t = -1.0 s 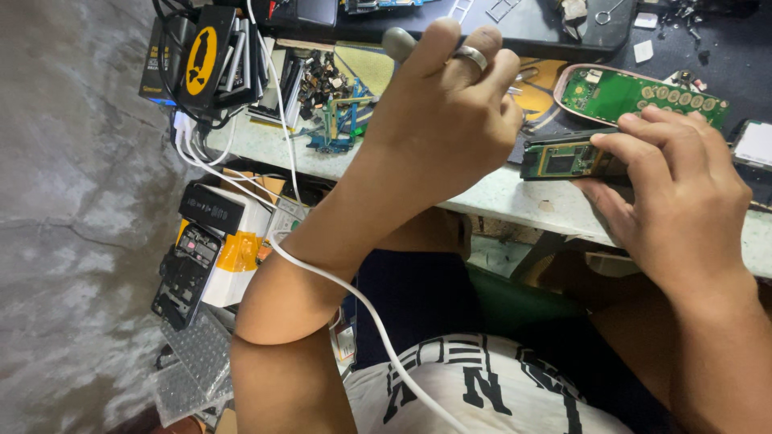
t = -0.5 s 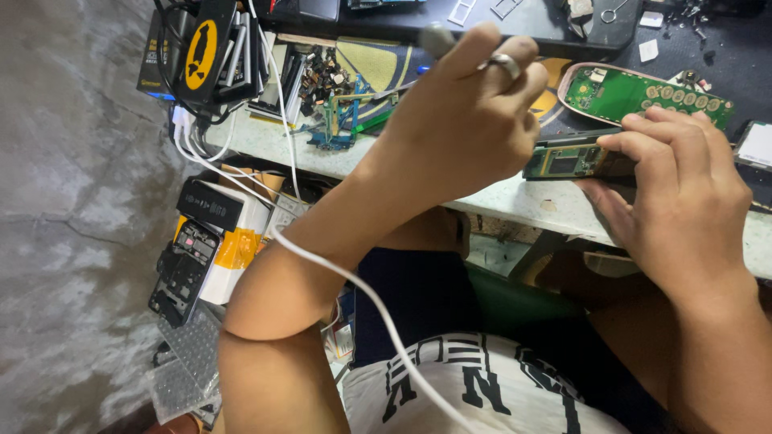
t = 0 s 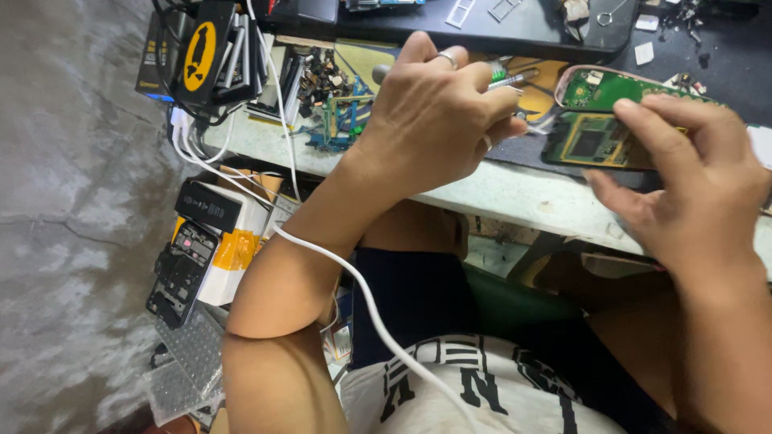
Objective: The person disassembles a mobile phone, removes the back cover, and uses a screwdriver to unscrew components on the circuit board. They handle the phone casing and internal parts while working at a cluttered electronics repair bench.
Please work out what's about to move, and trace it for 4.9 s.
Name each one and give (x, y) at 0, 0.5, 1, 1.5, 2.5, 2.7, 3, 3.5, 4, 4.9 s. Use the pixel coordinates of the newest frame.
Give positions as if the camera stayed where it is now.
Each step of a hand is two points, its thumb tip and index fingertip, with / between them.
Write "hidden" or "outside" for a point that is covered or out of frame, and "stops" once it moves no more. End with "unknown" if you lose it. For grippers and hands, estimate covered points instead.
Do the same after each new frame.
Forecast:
opened black phone with exposed circuit board: (615, 141) (702, 114) (698, 121) (719, 124) (702, 115) (727, 121) (749, 111) (748, 88) (735, 134) outside
precision screwdriver with gray cap: (464, 82) (566, 80) (576, 89) (592, 106) (576, 74) outside (608, 123) (599, 139) (558, 151) (640, 149)
left hand: (524, 128)/(491, 119) (647, 107)/(600, 89) (668, 95)/(605, 90) (693, 113)/(627, 108) (667, 94)/(615, 76) (652, 34)/(602, 15) (631, 131)/(623, 115) (650, 122)/(637, 111) (570, 150)/(564, 147) (714, 139)/(696, 115)
right hand: (594, 169)/(623, 115) (643, 139)/(698, 85) (730, 143)/(714, 60) (712, 160)/(758, 67) (663, 163)/(746, 98) (687, 156)/outside (714, 107)/outside outside outside (748, 121)/outside

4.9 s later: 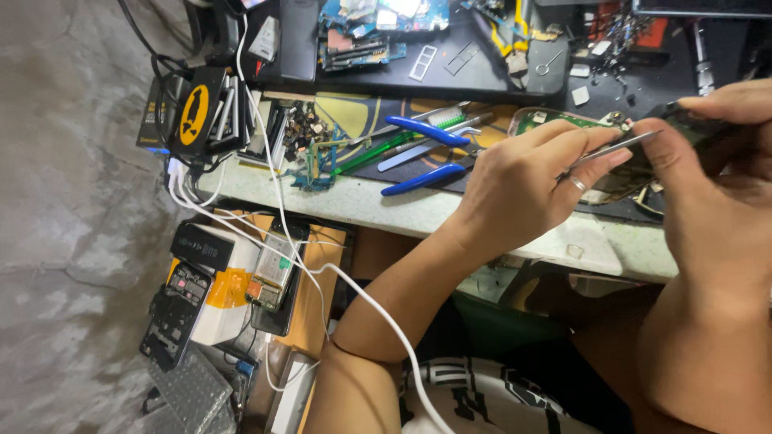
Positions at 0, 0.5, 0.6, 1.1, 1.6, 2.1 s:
opened black phone with exposed circuit board: (675, 142) (630, 151) (628, 150) (623, 157) (625, 155) (616, 164)
precision screwdriver with gray cap: (564, 172) (547, 153) (546, 151) (539, 173) (523, 186) (504, 128)
left hand: (618, 161)/(604, 142) (609, 150)/(597, 137) (608, 150)/(599, 140) (530, 189)/(557, 129) (540, 179)/(553, 128) (566, 151)/(539, 154)
right hand: (652, 143)/(689, 128) (652, 139)/(676, 129) (653, 143)/(676, 127) (654, 150)/(675, 141) (658, 151)/(677, 142) (637, 155)/(657, 142)

